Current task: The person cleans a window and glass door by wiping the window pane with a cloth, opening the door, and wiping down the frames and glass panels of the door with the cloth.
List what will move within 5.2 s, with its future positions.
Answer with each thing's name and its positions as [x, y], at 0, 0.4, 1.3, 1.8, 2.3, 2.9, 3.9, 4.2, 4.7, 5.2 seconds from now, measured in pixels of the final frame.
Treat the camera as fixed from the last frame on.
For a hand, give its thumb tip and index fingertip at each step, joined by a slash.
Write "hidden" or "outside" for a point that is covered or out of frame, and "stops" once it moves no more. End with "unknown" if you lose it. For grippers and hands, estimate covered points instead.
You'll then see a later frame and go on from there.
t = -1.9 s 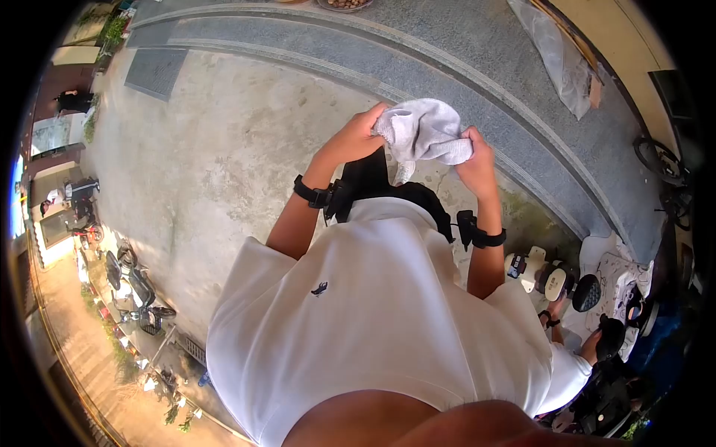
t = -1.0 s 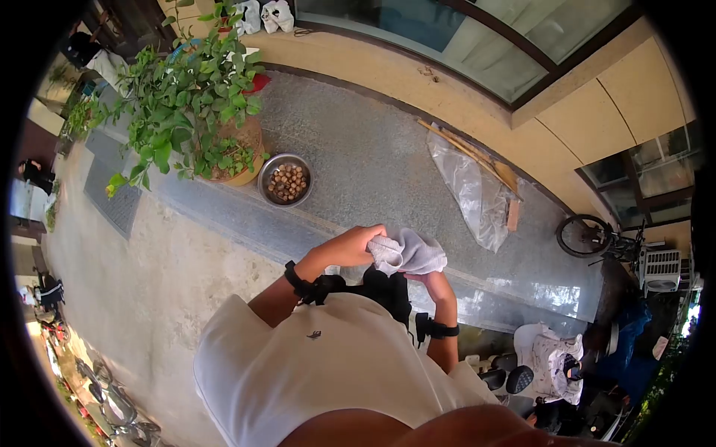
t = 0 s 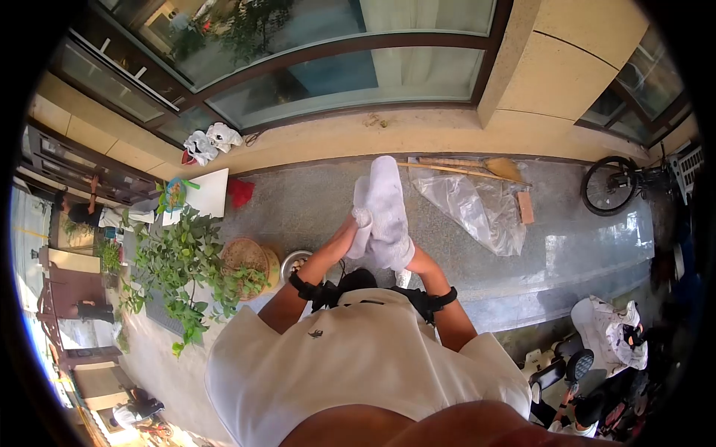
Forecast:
light grey cleaning cloth: [383, 215] [397, 176] [422, 60] [463, 43] [454, 46] [361, 42] [362, 43] [338, 50] [348, 49] [388, 38]
left hand: [362, 224]/[366, 204] [343, 154]/[335, 165] [309, 82]/[302, 72] [298, 7]/outside [306, 9]/outside [306, 7]/outside [304, 2]/outside stops
right hand: [389, 244]/[384, 227] [446, 167]/[443, 157] [440, 56]/[430, 53] [460, 40]/[472, 36] [453, 39]/[462, 40] [360, 42]/[368, 34] [357, 43]/[368, 36] [337, 49]/[344, 41] [346, 47]/[355, 41] [386, 36]/[391, 32]

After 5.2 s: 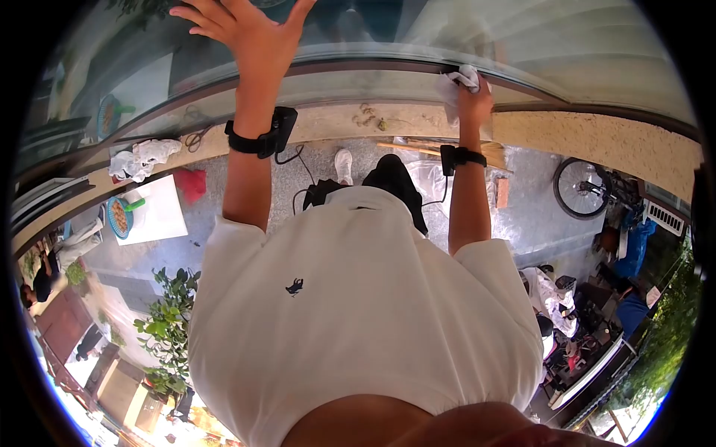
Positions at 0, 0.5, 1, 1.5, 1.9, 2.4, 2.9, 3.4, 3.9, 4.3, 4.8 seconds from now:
light grey cleaning cloth: [462, 83] [439, 82] [536, 105] [456, 86] [420, 81] [357, 84] [328, 85] [205, 109] [282, 89] [278, 81] [208, 101]
left hand: outside [279, 24]/[202, 25] [317, 81]/[315, 82] [465, 88]/[466, 89] [407, 72]/[419, 73] [355, 72]/[365, 71] [327, 73]/[336, 71] [199, 107]/[201, 100] [278, 78]/[295, 79] [275, 78]/[288, 72] [208, 103]/[214, 92]
right hand: [461, 79]/[469, 68] [452, 85]/[457, 68] [541, 108]/[549, 106] [473, 100]/[477, 83] [432, 104]/[447, 89] [367, 144]/[382, 123] [335, 106]/[353, 82] [303, 98]/[326, 69] [306, 131]/[330, 104] [270, 127]/[277, 93] [215, 142]/[204, 113]

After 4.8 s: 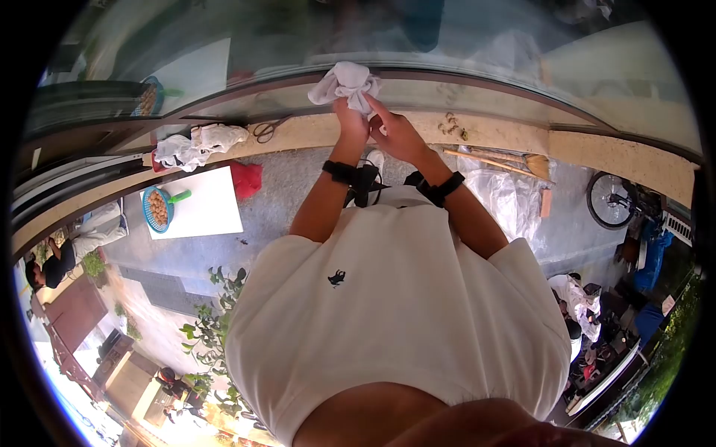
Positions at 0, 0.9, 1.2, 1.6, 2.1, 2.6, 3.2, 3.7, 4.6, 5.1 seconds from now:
light grey cleaning cloth: [347, 85] [514, 103] [441, 95] [320, 89] [403, 93] [260, 97] [248, 100] [196, 114] [196, 99] [422, 17]
left hand: [348, 88]/[354, 78] [512, 96]/[518, 102] [436, 86]/[441, 87] [316, 89]/[326, 78] [393, 84]/[399, 82] [246, 90]/[244, 88] [233, 97]/[246, 92] [185, 106]/[190, 108] [182, 98]/[183, 96] [440, 31]/[416, 7]
right hand: [375, 131]/[366, 97] [510, 133]/[523, 116] [534, 115]/[529, 105] [520, 99]/[522, 88] [497, 105]/[509, 87] [449, 96]/[468, 73] [445, 96]/[466, 79] [441, 79]/[466, 78] [453, 98]/[469, 79] [461, 142]/[467, 121]

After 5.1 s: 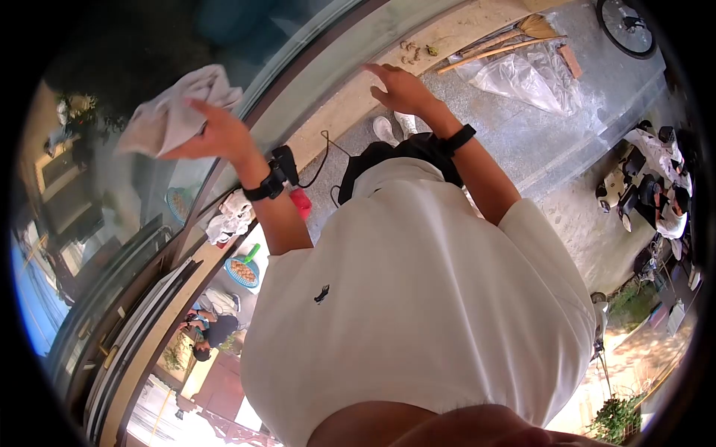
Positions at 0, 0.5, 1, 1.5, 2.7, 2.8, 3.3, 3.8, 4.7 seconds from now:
light grey cleaning cloth: [177, 110] [293, 87] [291, 59] hidden outside outside outside outside outside
left hand: [197, 96]/[170, 108] [293, 100]/[284, 78] [263, 63]/[265, 52] outside outside outside outside outside [412, 37]/[399, 10]
right hand: [377, 89]/[366, 66] [414, 116]/[403, 86] [371, 77]/[345, 45] unknown

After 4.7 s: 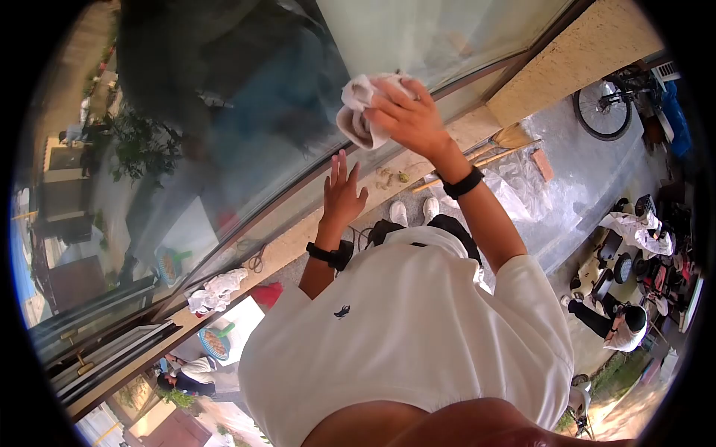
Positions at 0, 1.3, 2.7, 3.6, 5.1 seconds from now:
light grey cleaning cloth: [367, 110] [508, 34] [466, 77] [462, 78] [536, 6]
left hand: [364, 191]/[357, 166] [375, 172]/[365, 160] [381, 160]/[370, 154] [385, 160]/[373, 154] [431, 121]/[428, 112]
right hand: [384, 114]/[377, 112] [503, 35]/[523, 21] [454, 86]/[470, 66] [457, 91]/[468, 72] outside

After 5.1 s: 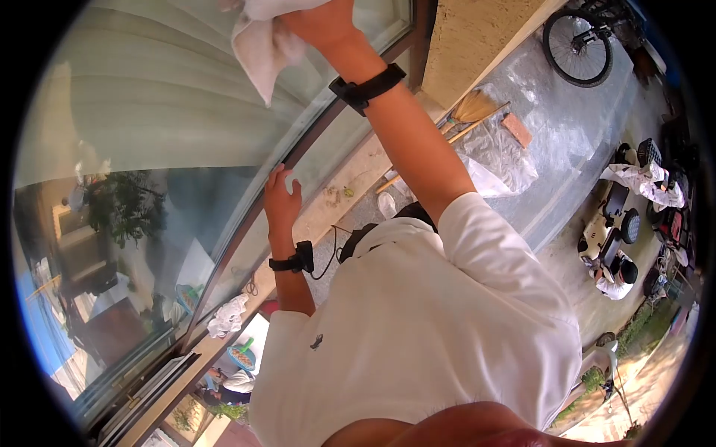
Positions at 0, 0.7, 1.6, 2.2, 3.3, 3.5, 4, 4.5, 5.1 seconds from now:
light grey cleaning cloth: [268, 39] [402, 46] [350, 97] [243, 157] [247, 243] [263, 231] [341, 183] [428, 163] [437, 70]
left hand: [293, 182]/[290, 173] [299, 173]/[290, 161] [361, 127]/[346, 109] [274, 170]/[243, 162] [262, 224]/[247, 219] [257, 223]/[246, 215] [321, 190]/[334, 177] [403, 153]/[433, 142] [426, 63]/[423, 69]
right hand: outside [396, 39]/[401, 35] [344, 107]/[342, 90] [259, 177]/[245, 161] [269, 232]/[267, 217] [304, 218]/[304, 205] [363, 165]/[363, 168] [455, 181]/[452, 154] unknown

